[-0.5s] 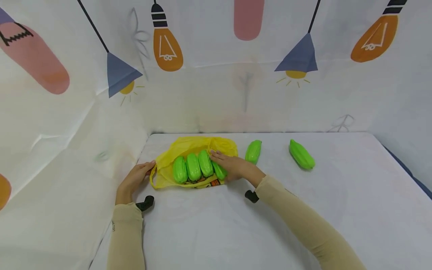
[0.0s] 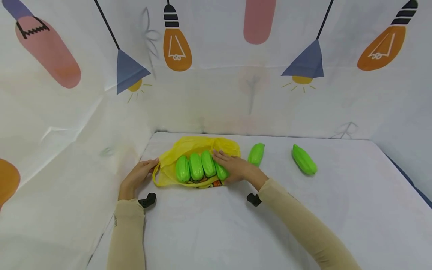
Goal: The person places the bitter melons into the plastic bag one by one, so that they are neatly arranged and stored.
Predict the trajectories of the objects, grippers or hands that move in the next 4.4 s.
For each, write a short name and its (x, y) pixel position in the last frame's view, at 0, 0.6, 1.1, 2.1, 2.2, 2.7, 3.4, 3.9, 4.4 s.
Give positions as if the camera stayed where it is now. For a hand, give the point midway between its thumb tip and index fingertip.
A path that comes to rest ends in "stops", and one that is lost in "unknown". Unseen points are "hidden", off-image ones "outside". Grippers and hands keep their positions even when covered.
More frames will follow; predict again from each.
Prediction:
right hand: (218, 171) (235, 158) (257, 159) (259, 156) (258, 157) (258, 158) (255, 157) stops

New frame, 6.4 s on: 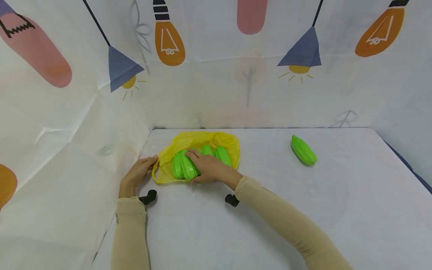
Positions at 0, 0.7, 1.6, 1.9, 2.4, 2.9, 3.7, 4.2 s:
right hand: (187, 169) (185, 169) (239, 150) (281, 147) (301, 155) stops

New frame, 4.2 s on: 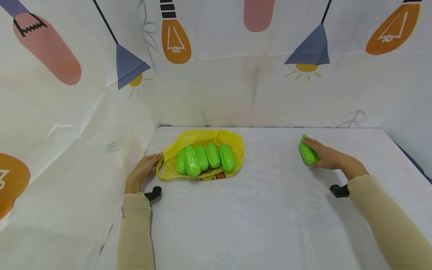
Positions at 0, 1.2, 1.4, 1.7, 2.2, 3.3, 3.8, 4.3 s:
green bitter melon with pointed tip: (308, 151) (300, 152) (299, 151) (280, 149) (236, 141) (207, 156) stops
right hand: (310, 155) (301, 155) (300, 155) (282, 152) (236, 144) (203, 159) stops

